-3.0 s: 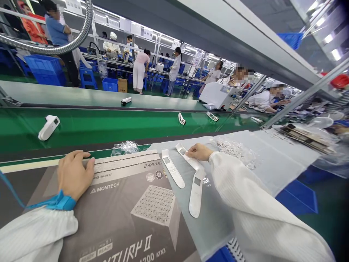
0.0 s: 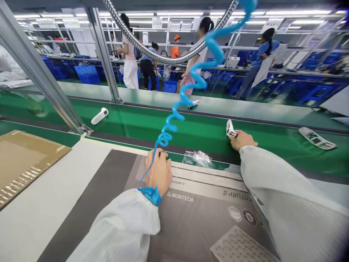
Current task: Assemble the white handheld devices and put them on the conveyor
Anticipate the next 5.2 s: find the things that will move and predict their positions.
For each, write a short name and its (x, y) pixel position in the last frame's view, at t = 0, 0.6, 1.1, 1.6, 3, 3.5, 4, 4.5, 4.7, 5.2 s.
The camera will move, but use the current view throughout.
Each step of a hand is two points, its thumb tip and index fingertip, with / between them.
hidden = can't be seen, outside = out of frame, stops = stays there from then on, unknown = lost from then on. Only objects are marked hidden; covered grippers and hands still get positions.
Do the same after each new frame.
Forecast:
white handheld device body: (231, 130) (202, 179) (178, 166) (173, 162) (223, 195) (204, 186) (172, 148) (150, 122) stops
white front cover: (277, 220) (277, 220) (277, 220) (276, 217) (209, 179) (198, 174) hidden hidden hidden hidden
left hand: (168, 160)/(168, 158) (200, 180)/(199, 178) (180, 167)/(182, 175) (174, 162)/(175, 168) (211, 187)/(198, 172) (206, 185)/(199, 169) unknown
right hand: (229, 134)/(231, 132) (215, 159)/(203, 154) (205, 168)/(204, 174) (250, 176)/(235, 170) (217, 167)/(201, 167) (205, 168)/(194, 161) (207, 164)/(197, 161) (199, 180)/(198, 164) (197, 185)/(197, 166) (196, 183)/(196, 168)

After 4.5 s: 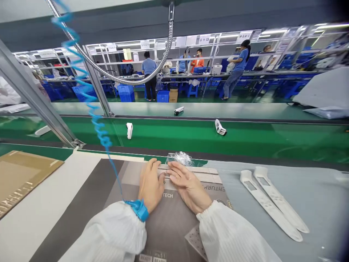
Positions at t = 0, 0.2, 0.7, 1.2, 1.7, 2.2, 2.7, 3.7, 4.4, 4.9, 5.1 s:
white handheld device body: (220, 127) (220, 127) (220, 127) (220, 127) (190, 128) (178, 128) (170, 129) (169, 167) (155, 159) (171, 169) (173, 168)
white front cover: (269, 205) (269, 205) (269, 205) (269, 205) (269, 205) (269, 205) (269, 205) (269, 205) (266, 208) (169, 171) (171, 170)
left hand: (161, 171)/(161, 161) (162, 175)/(163, 165) (158, 172)/(159, 164) (157, 171)/(159, 160) (157, 172)/(158, 163) (158, 173)/(160, 163) (158, 172)/(159, 163) (164, 169)/(166, 169) (162, 162)/(161, 164) (172, 173)/(173, 165) (173, 174)/(174, 167)
right hand: (172, 176)/(174, 163) (171, 181)/(173, 165) (170, 179)/(172, 167) (170, 180)/(172, 169) (194, 137)/(195, 134) (192, 131)/(190, 127) (169, 135)/(166, 130) (181, 169)/(182, 176) (250, 176)/(246, 174) (177, 168)/(175, 162) (177, 170)/(176, 160)

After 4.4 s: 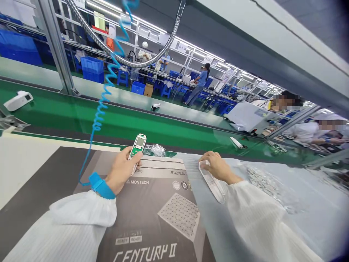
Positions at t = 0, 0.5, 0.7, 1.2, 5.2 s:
white handheld device body: (137, 147) (153, 157) (155, 156) (168, 170) hidden
white front cover: (210, 182) (156, 158) (158, 157) (171, 171) hidden
left hand: (146, 150)/(142, 152) (153, 160)/(153, 153) (155, 162)/(154, 155) (163, 177)/(153, 172) unknown
right hand: (204, 163)/(201, 161) (160, 156)/(156, 151) (159, 158)/(157, 149) (177, 148)/(170, 159) unknown

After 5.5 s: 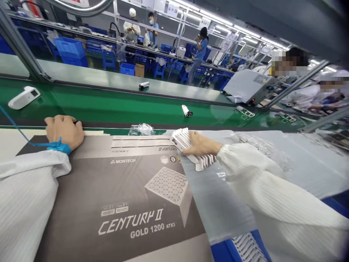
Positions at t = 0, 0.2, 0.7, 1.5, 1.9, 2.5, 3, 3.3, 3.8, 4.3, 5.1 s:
white handheld device body: (187, 111) (187, 111) (187, 111) (187, 111) (187, 111) (165, 109) (150, 134) (131, 127) (142, 127) (127, 129) (143, 132)
stack of white front covers: (193, 148) (196, 150) (223, 147) (215, 145) stops
right hand: (181, 152)/(186, 138) (188, 154)/(192, 139) (210, 145)/(216, 137) (140, 144)/(137, 143) (145, 140)/(143, 138) (155, 106)/(153, 102) (143, 123)/(144, 122) (136, 131)/(138, 135) (128, 118)/(132, 123) (129, 120)/(133, 126) (135, 124)/(136, 130)

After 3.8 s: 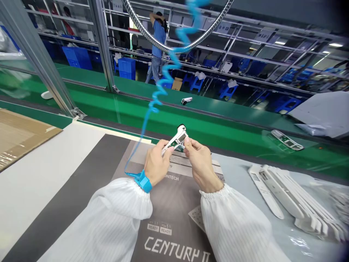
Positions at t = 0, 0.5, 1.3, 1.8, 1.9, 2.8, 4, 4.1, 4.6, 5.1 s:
white handheld device body: (176, 140) (161, 138) (175, 146) (176, 154) (174, 148) (164, 135) (219, 173) (216, 168) (204, 163) (154, 115)
white front cover: (266, 191) (266, 191) (266, 191) (266, 192) (266, 192) (267, 192) (212, 173) (208, 168) (194, 162) hidden
left hand: (173, 148)/(173, 147) (162, 143)/(163, 147) (174, 149)/(176, 154) (175, 154)/(176, 161) (171, 150)/(173, 157) (167, 138)/(167, 143) (201, 183)/(189, 170) (196, 176)/(186, 166) (195, 165)/(194, 153) (150, 117)/(146, 115)
right hand: (183, 136)/(182, 140) (182, 137)/(183, 143) (188, 143)/(187, 149) (186, 145)/(185, 150) (190, 141)/(190, 147) (254, 167)/(251, 167) (218, 151)/(208, 163) (215, 150)/(205, 158) (192, 155)/(188, 154) (193, 150)/(186, 149)

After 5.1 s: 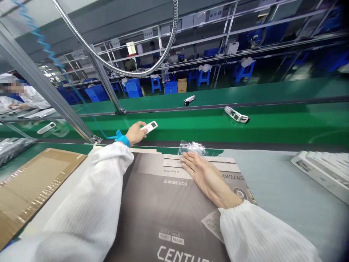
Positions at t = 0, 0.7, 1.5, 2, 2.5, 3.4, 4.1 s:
white handheld device body: (148, 128) (123, 121) stops
white handheld device body: (237, 115) (237, 115) (237, 115) (237, 115) (237, 115) (169, 146) (160, 150)
left hand: (150, 129)/(147, 128) (169, 159)/(168, 149) (166, 159)/(168, 156) (163, 156)/(169, 158) (162, 157)/(170, 163) (168, 154)/(169, 147) (167, 153)/(171, 160)
right hand: (194, 152)/(189, 152) (186, 163)/(188, 154) (185, 167)/(187, 157) (185, 168)/(187, 157) (189, 155)/(190, 153) (180, 134)/(177, 132) (192, 153)/(190, 159)

